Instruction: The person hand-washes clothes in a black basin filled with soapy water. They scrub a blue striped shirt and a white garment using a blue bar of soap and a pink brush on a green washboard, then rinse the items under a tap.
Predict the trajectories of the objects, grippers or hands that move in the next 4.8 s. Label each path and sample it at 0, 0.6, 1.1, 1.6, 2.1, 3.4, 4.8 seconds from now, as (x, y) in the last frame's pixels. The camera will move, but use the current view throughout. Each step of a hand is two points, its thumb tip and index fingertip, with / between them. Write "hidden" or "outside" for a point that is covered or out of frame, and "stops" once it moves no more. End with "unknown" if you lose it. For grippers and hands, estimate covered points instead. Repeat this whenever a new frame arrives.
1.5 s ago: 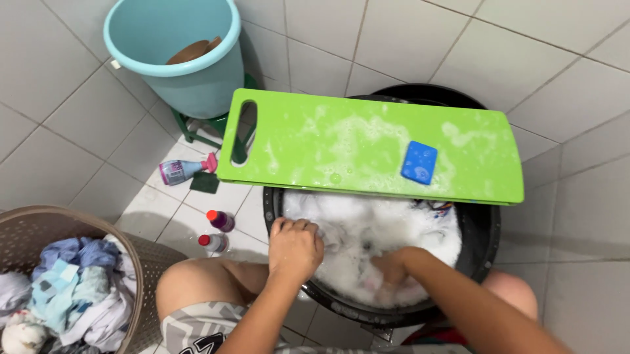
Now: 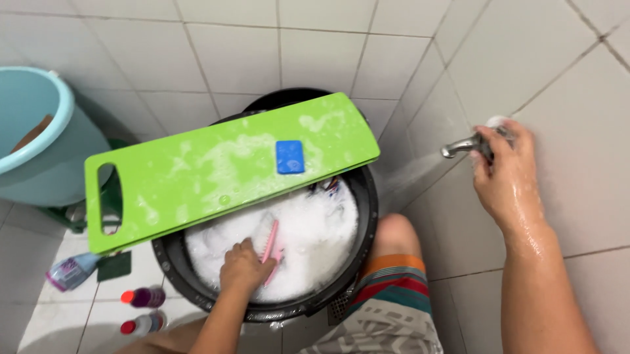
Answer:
pink scrub brush: (268, 246) (265, 241) (265, 239) (269, 241) (226, 184) (179, 166) (179, 166)
metal tap handle: (497, 137) (490, 150) (490, 150) (490, 150) (475, 135) (451, 140) (451, 140)
grey sock with black trim: hidden hidden hidden hidden hidden (327, 204) (306, 146)
left hand: (275, 263)/(247, 242) (272, 266)/(244, 242) (273, 265)/(243, 242) (275, 262)/(248, 241) (221, 221)/(197, 178) (311, 231)/(294, 204) (248, 238)/(257, 222)
right hand: (479, 151)/(475, 132) (449, 159)/(430, 154) (455, 146)/(422, 135) (468, 174)/(490, 160) (421, 146)/(447, 174) (320, 179)/(313, 164) (279, 164)/(294, 144)

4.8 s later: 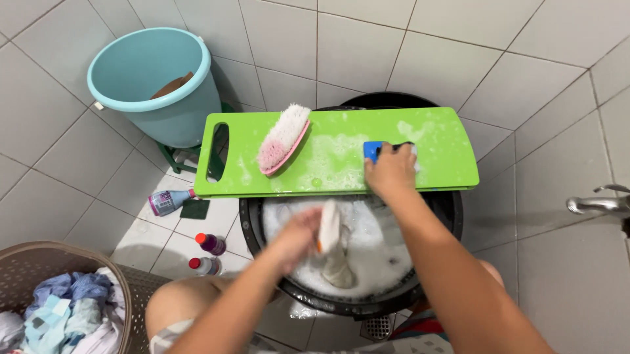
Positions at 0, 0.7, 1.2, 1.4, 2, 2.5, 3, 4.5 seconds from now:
blue soap bar: (374, 151) hidden hidden hidden hidden hidden (328, 235) (327, 230)
off-white sock: (334, 244) (347, 258) (329, 267) (337, 254) (325, 247) (349, 251) (314, 283) (310, 273)
left hand: (321, 224)/(332, 212) (341, 268)/(350, 253) (335, 214)/(327, 205) (347, 228)/(346, 229) (318, 228)/(334, 229) (355, 244)/(367, 219) (307, 223)/(327, 218) (310, 227)/(324, 224)
right hand: (368, 162)/(388, 146) (376, 170)/(365, 151) (325, 250)/(322, 236) (333, 234)/(331, 221) (337, 232)/(330, 221) (346, 222)/(338, 218) (323, 217)/(322, 215) (323, 230)/(321, 222)

